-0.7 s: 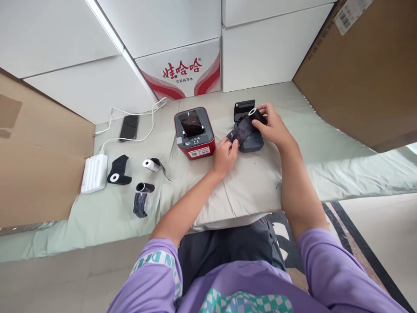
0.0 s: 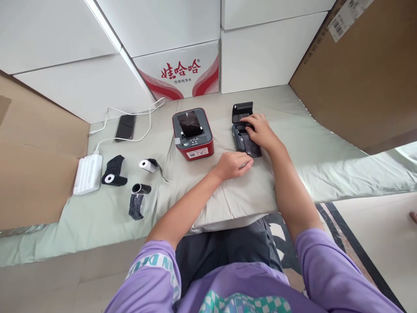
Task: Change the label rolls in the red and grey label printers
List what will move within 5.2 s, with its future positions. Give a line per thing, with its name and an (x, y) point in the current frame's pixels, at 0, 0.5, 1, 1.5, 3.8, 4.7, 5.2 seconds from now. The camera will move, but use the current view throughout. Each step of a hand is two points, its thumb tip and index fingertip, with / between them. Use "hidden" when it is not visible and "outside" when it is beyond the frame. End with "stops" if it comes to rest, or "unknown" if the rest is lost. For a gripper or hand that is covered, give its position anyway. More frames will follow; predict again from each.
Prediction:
thin black label roll: (190, 124) (190, 124) (190, 124) (190, 124) (122, 169) (128, 171) (128, 171)
wide black label roll: (114, 180) (114, 180) (114, 180) (114, 180) hidden (86, 148) (158, 91)
left hand: (251, 161)/(251, 165) (238, 144)/(233, 130) (241, 128)/(239, 126) (241, 130)/(239, 127) (132, 173)/(130, 167) (104, 154)/(86, 145) (166, 95)/(159, 86)
right hand: (246, 129)/(239, 123) (256, 111)/(247, 114) (248, 129)/(247, 126) (255, 117)/(253, 113) (263, 115)/(264, 114) (263, 116)/(263, 114) unknown

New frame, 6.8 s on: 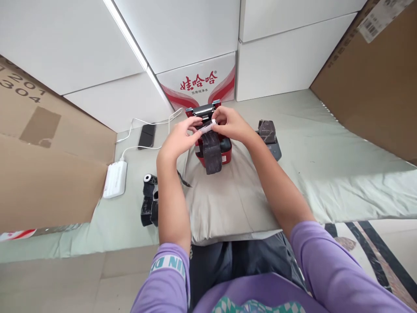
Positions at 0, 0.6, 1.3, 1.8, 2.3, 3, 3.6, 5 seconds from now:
wide black label roll: (206, 129) (207, 135) (209, 136) (211, 142) (212, 134) stops
left hand: (203, 132)/(205, 121) (194, 136)/(204, 132) (206, 138)/(209, 132) (202, 131)/(206, 130) (207, 131)/(204, 134) (199, 142)/(196, 128) (187, 136)/(179, 125) (253, 163)/(250, 142)
right hand: (209, 129)/(211, 123) (218, 136)/(213, 130) (217, 134)/(211, 131) (216, 110)/(216, 103) (220, 116)/(219, 116) (220, 133)/(216, 127) unknown

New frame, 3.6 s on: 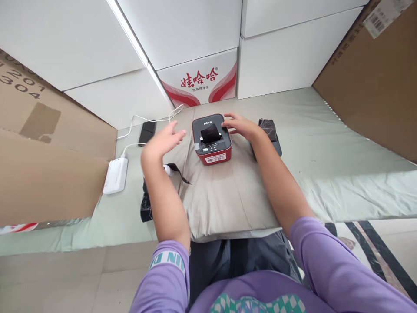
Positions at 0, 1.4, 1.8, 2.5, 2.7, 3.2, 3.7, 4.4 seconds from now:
grey label printer: (274, 144) (266, 148) (266, 148) (267, 148) (267, 148) (267, 148) (269, 149) (264, 145)
black label roll with creased tail: (267, 130) (267, 130) (267, 130) (267, 130) (267, 130) (267, 130) (267, 130) (265, 140)
left hand: (187, 133)/(179, 122) (253, 161)/(250, 141) (253, 159)/(250, 142) (253, 153)/(248, 138) (252, 153)/(251, 139) (251, 151)/(253, 140) (254, 146)/(249, 124) (258, 158)/(270, 145)

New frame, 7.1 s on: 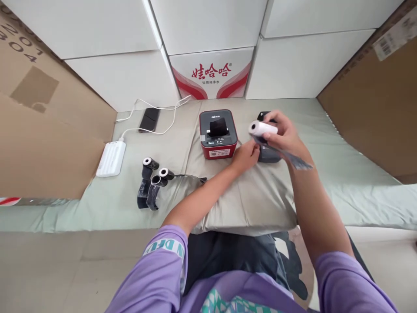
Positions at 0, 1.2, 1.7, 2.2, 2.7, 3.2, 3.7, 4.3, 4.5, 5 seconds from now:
white label roll with black tail: (263, 130) (304, 117) (304, 119) (310, 129) (302, 144) (284, 138) (284, 135) (285, 145) stops
left hand: (256, 149)/(262, 147) (253, 149)/(258, 142) (253, 150)/(259, 143) (254, 151)/(260, 144) (254, 151)/(260, 145) (255, 150)/(260, 144) (255, 148)/(258, 143) (257, 153)/(263, 144) (256, 153)/(263, 142) (257, 144)/(260, 136)
right hand: (260, 135)/(265, 125) (300, 119)/(289, 120) (295, 119)/(288, 116) (307, 116)/(285, 121) (282, 126)/(283, 122) (257, 137)/(267, 132) (272, 139)/(266, 131) (278, 124)/(279, 117) (284, 123)/(277, 120) (273, 140)/(271, 131)

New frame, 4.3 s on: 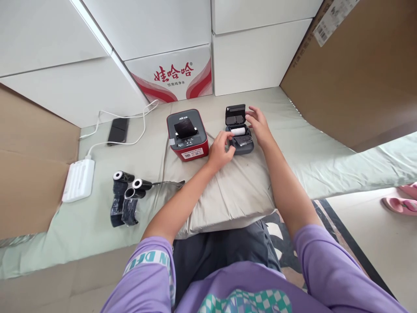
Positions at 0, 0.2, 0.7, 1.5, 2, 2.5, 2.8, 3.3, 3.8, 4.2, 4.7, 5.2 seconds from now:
thin black label roll: (123, 177) (123, 177) (123, 177) (123, 177) (123, 177) (123, 177) (123, 177) (123, 177) (123, 177) (123, 177) (123, 177) (99, 164)
wide black label roll: (184, 129) (184, 129) (184, 129) (184, 129) (184, 129) (184, 129) (184, 129) (185, 129) (186, 129) (130, 139) (143, 155) (143, 155)
left hand: (231, 146)/(234, 137) (229, 146)/(233, 135) (230, 138)/(231, 130) (231, 134)/(229, 132) (169, 139)/(163, 143) (179, 145)/(168, 147) (179, 144)/(168, 147) (181, 130)/(185, 130) (179, 131)/(185, 128) (134, 138)/(131, 131) (136, 152)/(134, 139) (110, 171)/(102, 164)
right hand: (245, 116)/(246, 109) (249, 113)/(244, 112) (243, 131)/(241, 123) (243, 132)/(240, 123) (234, 113)/(229, 113) (200, 132)/(200, 116) (199, 131)/(198, 115) stops

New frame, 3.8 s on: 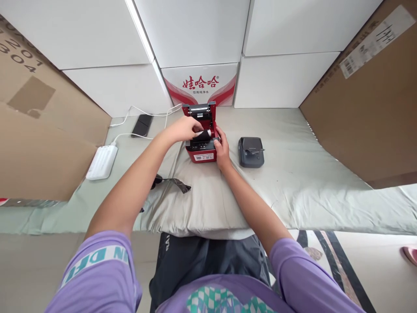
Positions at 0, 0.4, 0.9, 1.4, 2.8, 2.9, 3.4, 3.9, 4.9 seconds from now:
thin black label roll: (139, 169) (139, 169) (139, 169) (123, 153) (203, 141) (203, 141) (202, 134) stops
wide black label roll: (203, 135) (154, 136) (162, 152) stops
left hand: (197, 136)/(202, 134) (158, 136)/(156, 129) (156, 147)/(156, 136) (132, 160)/(126, 153) (202, 115)/(198, 105) (204, 117)/(201, 108) (193, 133)/(196, 136) (191, 133)/(190, 132) (236, 159)/(238, 147)
right hand: (215, 140)/(215, 127) (215, 140)/(215, 127) (215, 140)/(215, 127) (215, 140)/(215, 127) (215, 139)/(215, 127) (215, 139)/(215, 127) (215, 139)/(214, 126) (217, 133)/(218, 129) (266, 142)/(270, 138)

